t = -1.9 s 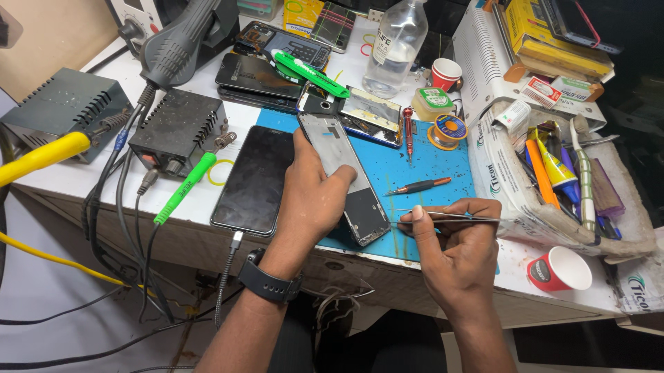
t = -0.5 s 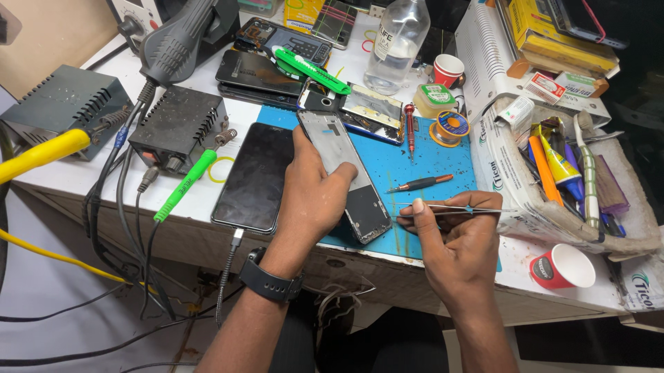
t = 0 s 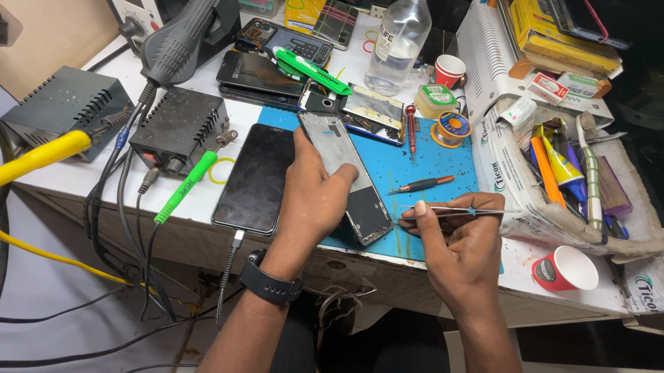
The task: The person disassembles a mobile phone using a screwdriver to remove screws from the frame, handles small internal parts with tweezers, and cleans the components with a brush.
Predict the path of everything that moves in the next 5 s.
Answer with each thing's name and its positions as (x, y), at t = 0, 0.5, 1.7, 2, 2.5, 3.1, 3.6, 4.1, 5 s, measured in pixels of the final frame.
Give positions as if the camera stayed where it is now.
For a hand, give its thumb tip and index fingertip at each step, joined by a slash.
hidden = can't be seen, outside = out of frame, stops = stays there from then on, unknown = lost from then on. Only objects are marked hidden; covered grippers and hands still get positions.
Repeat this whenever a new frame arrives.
metal tweezers: (456, 210) (458, 208) (456, 217) (458, 222) (457, 218) (446, 200) (452, 205) (460, 171) (448, 187)
right hand: (422, 206)/(452, 201) (422, 204)/(454, 199) (421, 209)/(452, 206) (419, 211)/(452, 208) (420, 211)/(452, 208) (414, 196)/(443, 193) (412, 195)/(443, 195) (423, 168)/(448, 160) (416, 186)/(437, 181)

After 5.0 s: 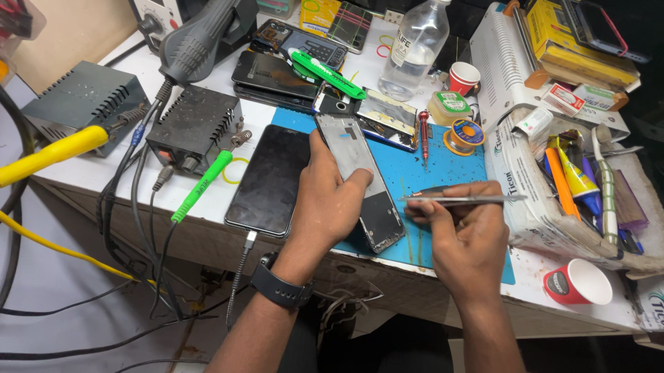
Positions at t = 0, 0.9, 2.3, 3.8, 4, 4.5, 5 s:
metal tweezers: (463, 199) (444, 202) (448, 205) (482, 193) (539, 185) (466, 190) (483, 222)
left hand: (362, 170)/(337, 131) (367, 164)/(341, 119) (377, 173)/(355, 121) (375, 176)/(357, 134) (375, 174)/(356, 135) (360, 174)/(341, 140) (361, 178)/(342, 145)
right hand: (430, 196)/(451, 192) (414, 214)/(404, 212) (415, 216)/(410, 225) (442, 165)/(434, 180) (485, 164)/(474, 203) (461, 180)/(467, 171) (586, 192)/(628, 170)

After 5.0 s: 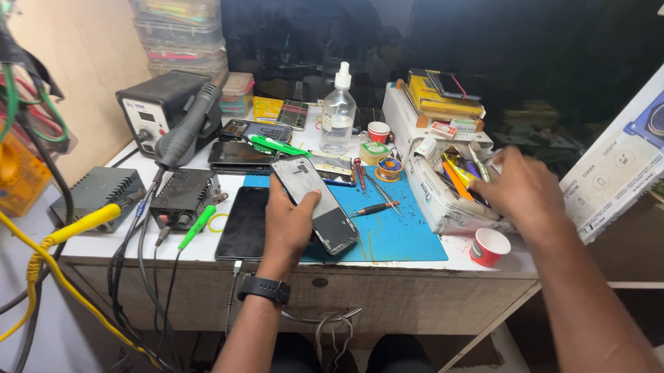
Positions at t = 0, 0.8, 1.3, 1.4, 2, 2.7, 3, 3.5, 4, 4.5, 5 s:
gray and black phone frame: (314, 204) (329, 209) (328, 207) (329, 207) (326, 205) (329, 206) (331, 204) (334, 204) (341, 208) (332, 205) (335, 211)
white and green toothbrush: (480, 166) (397, 271) (388, 269) (369, 235) (349, 192) (329, 182) (356, 177) (340, 183) (344, 192) (334, 203) (349, 265)
left hand: (315, 192)/(299, 173) (323, 198)/(275, 165) (321, 197)/(281, 159) (322, 198)/(284, 157) (325, 196)/(294, 150) (330, 193)/(296, 147) (331, 195)/(299, 144) (335, 199)/(293, 136) (347, 212)/(305, 139) (283, 166)/(297, 141) (325, 183)/(320, 160)
right hand: (475, 178)/(497, 159) (406, 289)/(402, 257) (397, 289)/(389, 256) (379, 255)/(372, 228) (359, 211)/(358, 193) (357, 207)/(350, 182) (370, 209)/(364, 186) (358, 208)/(351, 183) (358, 214)/(350, 190) (350, 230)/(340, 203) (371, 297)/(355, 259)

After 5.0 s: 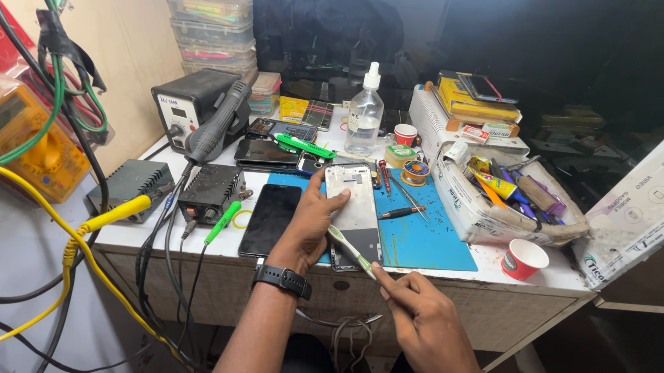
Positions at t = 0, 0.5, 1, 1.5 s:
white and green toothbrush: (367, 267) (410, 284) (389, 293) (455, 267)
left hand: (343, 188)/(338, 167) (335, 186)/(327, 166) (333, 184)/(327, 165) (335, 185)/(321, 166)
right hand: (389, 300)/(373, 261) (420, 328)/(414, 298) (402, 333)/(396, 301) (456, 299)/(458, 284)

